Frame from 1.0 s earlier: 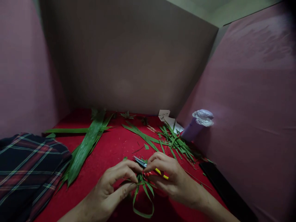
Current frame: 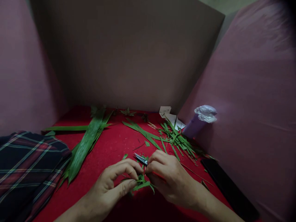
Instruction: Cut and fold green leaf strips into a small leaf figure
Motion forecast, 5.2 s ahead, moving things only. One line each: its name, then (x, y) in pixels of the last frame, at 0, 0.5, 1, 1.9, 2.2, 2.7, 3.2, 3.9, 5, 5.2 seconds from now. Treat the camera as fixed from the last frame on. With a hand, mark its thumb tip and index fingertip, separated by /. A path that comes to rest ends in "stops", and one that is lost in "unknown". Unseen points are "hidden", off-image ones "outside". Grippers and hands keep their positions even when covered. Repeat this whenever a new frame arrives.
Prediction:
left hand: (136, 181)/(137, 187) (136, 180)/(136, 186) (135, 175)/(136, 179) (126, 165)/(133, 155) (125, 170)/(132, 168) (129, 173)/(132, 177) (128, 170)/(133, 173) (129, 174)/(131, 179) (132, 183)/(132, 184) (135, 181)/(133, 179)
right hand: (152, 173)/(147, 176) (147, 175)/(148, 177) (150, 177)/(143, 180) (144, 172)/(143, 177) (145, 172)/(144, 177) (145, 167)/(146, 172) (145, 173)/(140, 176) (143, 171)/(144, 175) (140, 176)/(142, 179) (141, 175)/(143, 178)

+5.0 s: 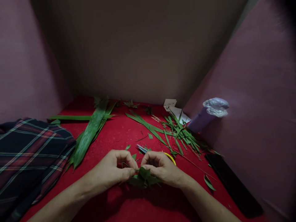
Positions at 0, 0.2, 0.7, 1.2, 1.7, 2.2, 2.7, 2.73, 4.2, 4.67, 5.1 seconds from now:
left hand: (133, 172)/(134, 174) (136, 171)/(135, 169) (138, 162)/(139, 168) (134, 158)/(140, 167) (136, 162)/(140, 168) (136, 161)/(140, 167) (136, 162)/(140, 166) (136, 162)/(140, 166) (138, 170)/(141, 168) (138, 172)/(141, 168) (138, 171)/(138, 166)
right hand: (142, 167)/(144, 169) (143, 166)/(144, 168) (147, 168)/(147, 170) (146, 165)/(149, 166) (145, 168)/(144, 169) (146, 164)/(146, 167) (148, 171)/(141, 166) (147, 171)/(141, 167) (150, 169)/(148, 172) (152, 168)/(150, 171) (155, 166)/(152, 169)

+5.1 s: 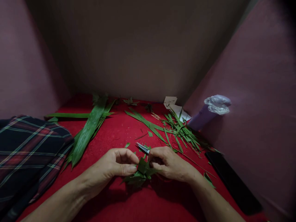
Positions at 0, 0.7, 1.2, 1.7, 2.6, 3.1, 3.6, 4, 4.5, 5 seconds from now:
folded green leaf figure: (142, 171) (143, 174) (146, 180) (149, 170) (149, 168) (138, 165) (141, 166) (141, 166) (142, 165) (141, 175)
left hand: (137, 170)/(138, 165) (138, 171)/(137, 168) (138, 172)/(137, 167) (140, 165)/(144, 157) (145, 167)/(141, 169) (135, 160)/(133, 160) (139, 162)/(135, 162) (140, 163)/(134, 163) (143, 176)/(142, 161) (140, 178)/(145, 168)
right hand: (154, 164)/(152, 167) (156, 164)/(152, 166) (156, 161)/(151, 163) (154, 156)/(152, 159) (156, 147)/(152, 148) (148, 164)/(148, 161) (146, 165)/(144, 164) (145, 167)/(144, 167) (146, 166)/(146, 166) (147, 168)/(146, 172)

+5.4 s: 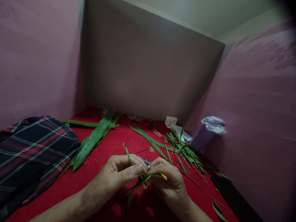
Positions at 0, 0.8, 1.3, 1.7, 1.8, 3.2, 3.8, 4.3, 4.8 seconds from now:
folded green leaf figure: (142, 179) (142, 185) (144, 183) (149, 181) (149, 182) (148, 181) (149, 182) (148, 183) (143, 178)
left hand: (143, 167)/(147, 177) (141, 159)/(142, 155) (141, 167)/(150, 169) (143, 179)/(152, 168) (143, 179)/(152, 168) (138, 183)/(146, 159) (140, 182)/(150, 170) (143, 182)/(152, 173) (136, 175)/(144, 165)
right hand: (149, 177)/(147, 178) (149, 181)/(149, 183) (150, 178)/(150, 179) (155, 176)/(154, 177) (154, 177)/(153, 177) (152, 176)/(152, 176) (152, 175)/(153, 176) (150, 177)/(151, 176) (161, 167)/(157, 170)

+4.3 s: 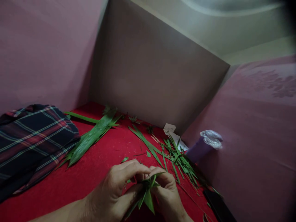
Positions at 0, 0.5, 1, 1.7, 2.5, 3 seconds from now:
folded green leaf figure: (148, 188) (146, 182) (145, 182) (143, 170) (144, 180) (143, 181)
scissors with red and yellow handles: (146, 173) (146, 173) (150, 171) (175, 192) (180, 200) (180, 202)
left hand: (143, 186)/(155, 178) (138, 178)/(149, 170) (136, 177)/(154, 173) (138, 166)/(142, 155) (135, 174)/(148, 165) (137, 178)/(149, 169)
right hand: (149, 182)/(150, 182) (160, 173)/(156, 176) (164, 190)/(155, 174) (193, 217)/(176, 191) outside/(179, 200) outside/(177, 202)

